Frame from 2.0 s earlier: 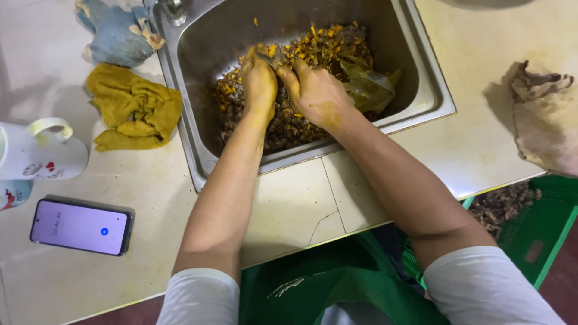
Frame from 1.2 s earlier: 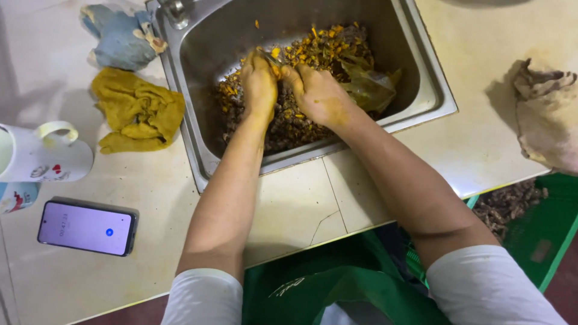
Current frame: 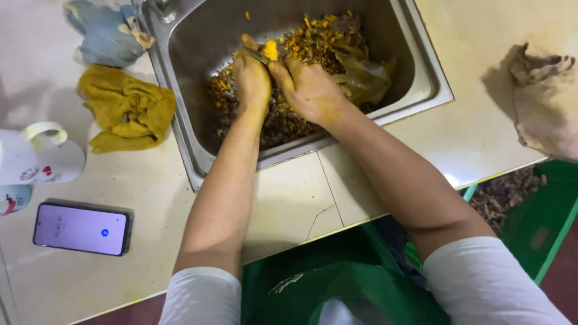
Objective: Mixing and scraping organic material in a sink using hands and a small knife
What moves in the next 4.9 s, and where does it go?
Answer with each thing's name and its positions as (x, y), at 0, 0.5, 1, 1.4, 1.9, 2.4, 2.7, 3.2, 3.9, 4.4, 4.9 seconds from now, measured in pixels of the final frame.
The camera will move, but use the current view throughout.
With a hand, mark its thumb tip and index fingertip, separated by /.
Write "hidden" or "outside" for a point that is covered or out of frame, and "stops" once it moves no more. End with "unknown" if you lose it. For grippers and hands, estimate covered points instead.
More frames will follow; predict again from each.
small knife: (260, 58) (260, 57) (260, 57) (262, 56) (265, 54) (271, 60) (262, 65) (267, 58) (275, 47) (285, 36) (296, 24)
turmeric root piece: (270, 52) (263, 58) (264, 53) (281, 62) (269, 53) (264, 65) (262, 56) (262, 53) (264, 53) (273, 63) (287, 66)
left hand: (246, 43)/(263, 61) (262, 40)/(263, 38) (254, 55)/(260, 55) (264, 47)/(276, 56) (263, 56)/(266, 58) (253, 47)/(262, 51) (252, 50)/(254, 52) (250, 44)/(261, 42) (256, 43)/(267, 48) (264, 50)/(274, 54) (274, 56)/(282, 60)
right hand: (277, 66)/(288, 82) (286, 47)/(295, 51) (271, 66)/(287, 84) (296, 42)/(291, 52) (285, 55)/(283, 68) (282, 61)/(297, 79) (272, 71)/(289, 84) (285, 57)/(299, 79) (284, 55)/(296, 69) (289, 43)/(300, 56) (304, 37)/(310, 66)

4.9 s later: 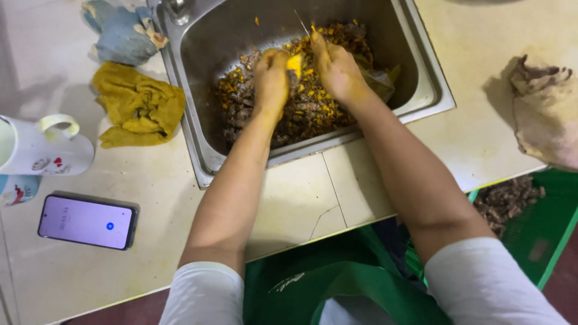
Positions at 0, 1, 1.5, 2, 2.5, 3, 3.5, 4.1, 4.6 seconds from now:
small knife: (305, 27) (263, 72) (264, 67) (265, 61) (269, 60) (270, 59) (270, 59) (266, 69) (270, 59)
turmeric root piece: (294, 68) (267, 59) (296, 74) (267, 54) (274, 55) (309, 78) (284, 60) (278, 63) (275, 60)
left hand: (282, 58)/(290, 62) (262, 48)/(262, 53) (286, 64)/(290, 67) (257, 47)/(266, 60) (264, 53)/(271, 61) (294, 64)/(299, 66) (267, 56)/(278, 61) (277, 59)/(283, 64) (268, 43)/(276, 54)
right hand: (312, 39)/(317, 68) (275, 77)/(298, 92) (299, 42)/(307, 79) (277, 69)/(295, 87) (281, 66)/(295, 78) (310, 31)/(308, 46) (277, 64)/(294, 81) (275, 73)/(294, 88) (282, 57)/(295, 76)

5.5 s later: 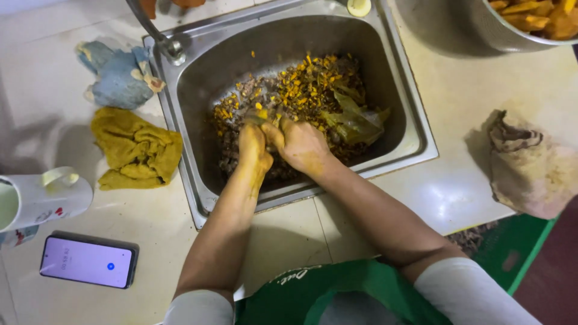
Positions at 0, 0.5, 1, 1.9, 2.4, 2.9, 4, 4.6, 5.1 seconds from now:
small knife: (258, 120) (276, 121) (265, 111) (265, 118) (262, 119) (259, 119) (259, 116) (256, 115) (281, 107)
turmeric root piece: (262, 115) (269, 130) (266, 110) (272, 104) (269, 119) (274, 98) (268, 101) (270, 105) (265, 112)
left hand: (281, 117)/(289, 130) (264, 106)/(273, 116) (267, 104)/(274, 104) (264, 101)/(271, 109) (263, 102)/(269, 113) (262, 85)/(265, 93) (265, 92)/(267, 98) stops
right hand: (273, 127)/(283, 139) (283, 125)/(298, 141) (272, 121)/(290, 135) (272, 126)/(294, 135) (310, 99)/(323, 122) (266, 126)/(286, 134) (281, 113)/(294, 123) (268, 123)/(290, 135) (287, 113)/(302, 125)

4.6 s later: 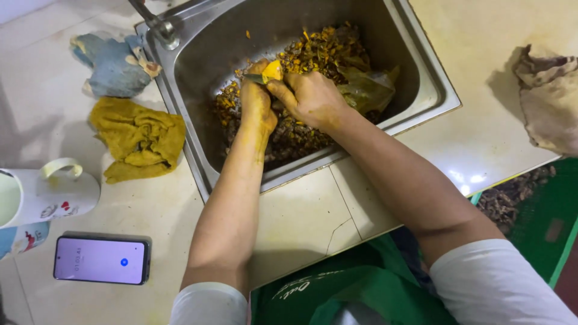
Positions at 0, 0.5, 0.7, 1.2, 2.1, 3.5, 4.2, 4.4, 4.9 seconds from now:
small knife: (257, 79) (283, 69) (255, 88) (260, 77) (312, 51) (254, 91) (272, 72) (278, 67) (277, 66)
turmeric root piece: (272, 72) (267, 77) (271, 76) (277, 72) (284, 77) (265, 81) (288, 91) (270, 80) (283, 81)
left hand: (261, 62)/(268, 68) (262, 53)/(267, 62) (267, 64)/(267, 61) (268, 67)/(275, 66) (276, 55)/(289, 62) (257, 67)/(270, 78) (277, 63)/(286, 69) (254, 55)/(269, 70) (273, 69)/(287, 84)
right hand: (270, 84)/(295, 99) (290, 72)/(307, 89) (271, 91)/(294, 98) (278, 80)/(299, 91) (293, 65)/(299, 69) (271, 100)/(269, 60) (330, 40)/(324, 42) (290, 74)/(293, 59) (293, 73)/(289, 58)

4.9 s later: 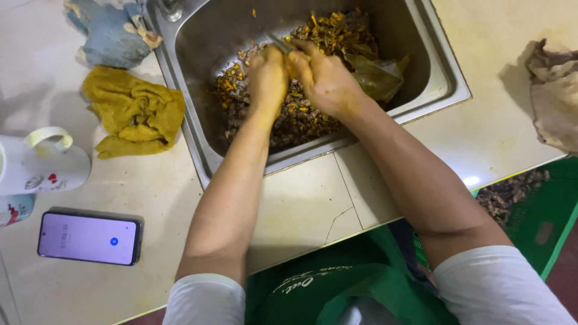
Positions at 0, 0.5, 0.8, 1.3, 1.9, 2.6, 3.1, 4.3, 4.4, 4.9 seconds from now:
small knife: (282, 46) (273, 60) (271, 57) (272, 56) (273, 54) (333, 49) (334, 57) (304, 14) (298, 20) (267, 51)
turmeric root piece: (287, 63) (269, 55) (274, 54) (299, 74) (273, 59) (270, 51) (259, 61) (299, 63) (269, 57) (269, 47)
left hand: (277, 50)/(291, 66) (255, 31)/(271, 52) (266, 49)/(269, 53) (285, 58)/(296, 64) (256, 35)/(267, 52) (267, 37)/(277, 31) (245, 34)/(263, 35) (277, 47)/(284, 47) (254, 37)/(267, 40) (267, 47)/(278, 53)
right hand: (298, 54)/(294, 40) (289, 64)/(292, 36) (283, 65)/(286, 34) (304, 32)/(300, 54) (284, 64)/(305, 75) (320, 38)/(323, 12) (319, 34)/(315, 30) (308, 23)/(305, 16) (294, 41)/(295, 18) (281, 55)/(283, 23)

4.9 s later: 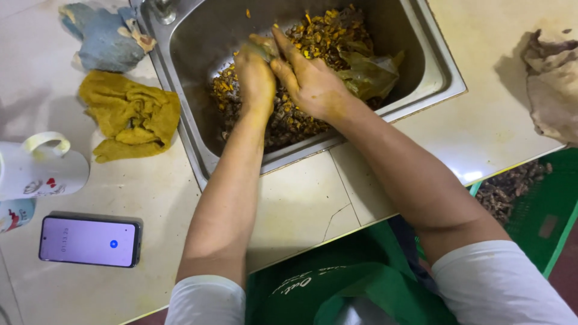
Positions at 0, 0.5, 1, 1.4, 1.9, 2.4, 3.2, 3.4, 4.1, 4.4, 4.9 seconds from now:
small knife: (262, 52) (261, 55) (260, 57) (261, 47) (315, 27) (293, 40) (256, 62) (258, 53) (282, 43) (261, 59) hidden
turmeric root piece: (265, 48) (294, 65) (261, 48) (271, 46) (289, 67) (291, 61) (254, 54) (262, 51) (258, 56) (261, 54) (302, 76)
left hand: (262, 48)/(274, 54) (278, 52)/(290, 59) (245, 37)/(258, 37) (251, 38)/(268, 52) (272, 47)/(293, 56) (271, 41)/(290, 55) (243, 43)/(253, 40) (249, 47)/(263, 49) (244, 34)/(259, 49) (249, 40)/(259, 49) (286, 56)/(295, 58)
right hand: (275, 56)/(278, 23) (313, 13)/(301, 36) (274, 66)/(278, 31) (275, 60)/(279, 29) (319, 28)/(311, 36) (300, 44)/(301, 43) (272, 74)/(274, 44) (273, 62)/(275, 38) (289, 54)/(291, 40) (277, 69)/(279, 46) (313, 24)/(302, 48)

